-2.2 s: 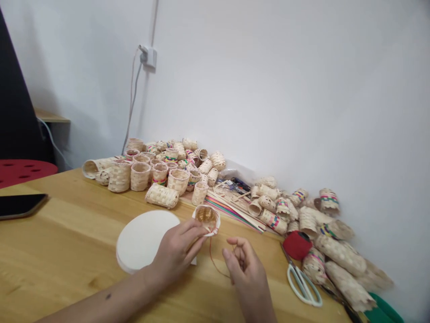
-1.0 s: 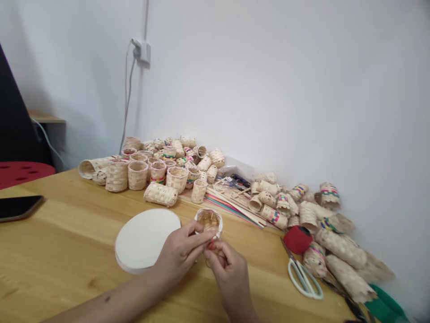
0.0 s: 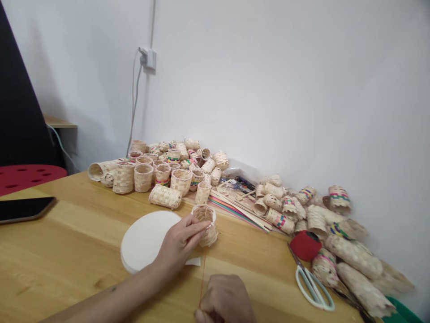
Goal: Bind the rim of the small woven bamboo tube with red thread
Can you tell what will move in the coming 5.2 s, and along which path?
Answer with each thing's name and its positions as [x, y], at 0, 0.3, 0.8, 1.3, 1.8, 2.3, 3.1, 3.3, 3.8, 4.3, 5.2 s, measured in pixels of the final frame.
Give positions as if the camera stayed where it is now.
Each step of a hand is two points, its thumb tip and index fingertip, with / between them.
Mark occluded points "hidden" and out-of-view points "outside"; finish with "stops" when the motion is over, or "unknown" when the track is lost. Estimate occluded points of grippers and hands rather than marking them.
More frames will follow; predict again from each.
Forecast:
small woven bamboo tube: [205, 225] [205, 229] [210, 252] [213, 253] [214, 252] [213, 252] [218, 259] [217, 261] [218, 257] [220, 252] [220, 266]
red thread strand: [202, 275] [202, 276] [255, 247] [229, 283] [228, 277] [234, 269] [231, 258] [230, 256] [230, 259] [227, 266] [228, 277]
left hand: [202, 230]/[212, 224] [203, 232]/[207, 229] [214, 245]/[213, 253] [214, 250]/[220, 254] [214, 250]/[216, 258] [214, 251]/[216, 258] [216, 252]/[221, 259] [216, 248]/[222, 255] [219, 261]/[221, 263] [214, 265]/[215, 273] [220, 281]/[222, 289]
right hand: [195, 298]/outside [177, 307]/outside [276, 242]/[272, 242] [224, 257]/[219, 260] [227, 254]/[223, 256] [241, 250]/[235, 247] [237, 254]/[231, 255] [237, 254]/[230, 253] [238, 255]/[231, 255] [235, 260]/[226, 264] [232, 266]/[226, 278]

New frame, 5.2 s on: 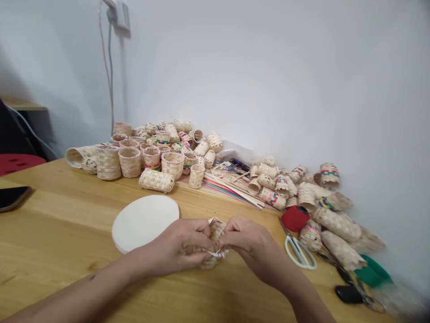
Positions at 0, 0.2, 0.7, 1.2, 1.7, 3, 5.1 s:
small woven bamboo tube: [214, 243] [211, 253] [210, 253] [210, 255] [211, 250] [203, 207] [195, 209]
red thread strand: [222, 252] [223, 258] [232, 252] [231, 256] [226, 255] [212, 240] hidden
left hand: [213, 256]/[216, 263] [213, 259]/[215, 265] [213, 255]/[214, 262] [215, 258]/[213, 266] [216, 253]/[214, 258] [200, 219]/[207, 222] [195, 210]/[205, 204]
right hand: [226, 242]/[220, 253] [222, 242]/[221, 255] [224, 239]/[219, 252] [218, 243]/[218, 259] [220, 241]/[215, 252] [230, 241]/[214, 238] unknown

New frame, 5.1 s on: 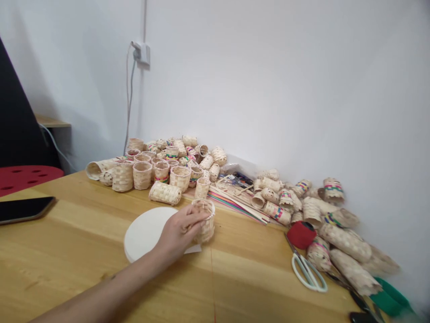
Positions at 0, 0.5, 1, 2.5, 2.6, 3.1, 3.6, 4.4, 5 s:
small woven bamboo tube: [203, 221] [219, 252] [223, 253] [221, 262] [221, 263] stops
left hand: [203, 222]/[212, 216] [216, 251]/[223, 246] [218, 262]/[224, 261] [219, 271]/[214, 281] [220, 273]/[212, 280] [218, 278]/[218, 284] [219, 267]/[223, 278] [215, 260]/[223, 258] [215, 260]/[231, 246]

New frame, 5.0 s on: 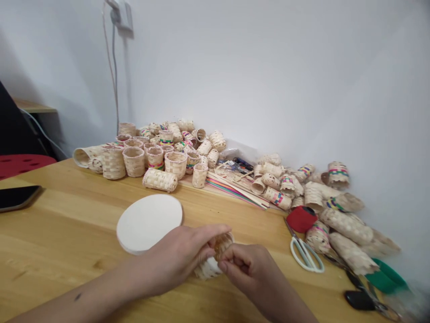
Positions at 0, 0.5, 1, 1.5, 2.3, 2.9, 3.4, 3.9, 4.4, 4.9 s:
small woven bamboo tube: [214, 254] [217, 252] [214, 246] [210, 260] [207, 256] [203, 260] [202, 262] [202, 265] [202, 263] [204, 259]
red thread strand: hidden hidden hidden hidden [234, 261] [233, 262] [229, 260] [228, 261] [223, 257] [223, 256]
left hand: [210, 250]/[228, 235] [208, 250]/[229, 227] [205, 242]/[224, 223] [217, 245]/[220, 252] [213, 238]/[212, 246] [214, 250]/[216, 253] [212, 253]/[216, 260] [212, 259]/[216, 265] [214, 254]/[214, 260] [214, 242]/[209, 247]
right hand: [222, 263]/[225, 278] [222, 259]/[219, 269] [221, 262]/[221, 267] [225, 248]/[221, 254] [245, 231]/[234, 223] [231, 238]/[224, 242] [228, 242]/[219, 252] [222, 246]/[217, 260] [216, 245]/[214, 255] [221, 233]/[214, 234]

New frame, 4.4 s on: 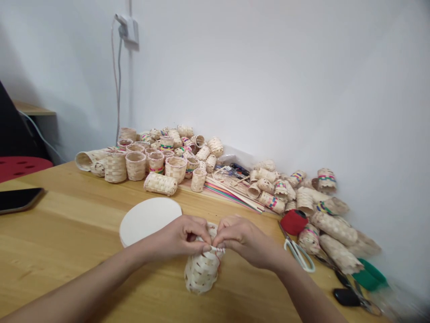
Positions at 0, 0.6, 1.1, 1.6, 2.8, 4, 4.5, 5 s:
small woven bamboo tube: [204, 259] [205, 256] [205, 222] [207, 208] [205, 210] [213, 251] stops
red thread strand: [222, 254] [223, 252] [214, 234] [226, 246] [209, 245] [237, 234] [231, 238] [230, 250]
left hand: [215, 251]/[214, 257] [214, 240]/[210, 246] [207, 224]/[206, 231] [205, 221]/[212, 223] [202, 218]/[212, 212] [214, 242]/[213, 249] [217, 242]/[214, 254] [218, 243]/[212, 255]
right hand: [216, 243]/[214, 253] [221, 232]/[214, 233] [206, 278]/[193, 287] [243, 242]/[240, 239] [209, 228]/[208, 231] [241, 215]/[231, 208] [236, 233]/[228, 238] [233, 235]/[224, 246]

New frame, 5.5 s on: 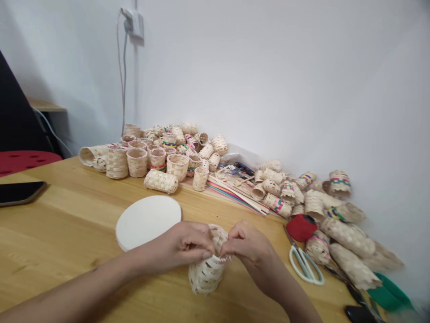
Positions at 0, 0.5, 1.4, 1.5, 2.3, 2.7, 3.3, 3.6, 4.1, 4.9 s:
small woven bamboo tube: [208, 260] [209, 261] [209, 261] [210, 260] [209, 259] [208, 251] [201, 205] [207, 213] [209, 220] [192, 201]
red thread strand: [226, 259] [226, 264] [226, 260] [227, 259] [226, 255] [229, 252] [214, 247] [220, 243] [220, 234] [205, 231]
left hand: [215, 255]/[216, 265] [214, 257]/[219, 267] [215, 261]/[215, 267] [215, 260]/[215, 267] [215, 255]/[214, 261] [214, 244]/[217, 250] [198, 216]/[203, 219] [204, 227]/[210, 229] [210, 234]/[212, 235] [190, 204]/[200, 201]
right hand: [229, 244]/[222, 259] [225, 249]/[222, 266] [231, 245]/[223, 259] [233, 244]/[224, 258] [224, 244]/[219, 251] [225, 239]/[215, 240] [236, 255]/[221, 263] [230, 224]/[228, 223] [217, 237]/[217, 246] [204, 245]/[199, 250]

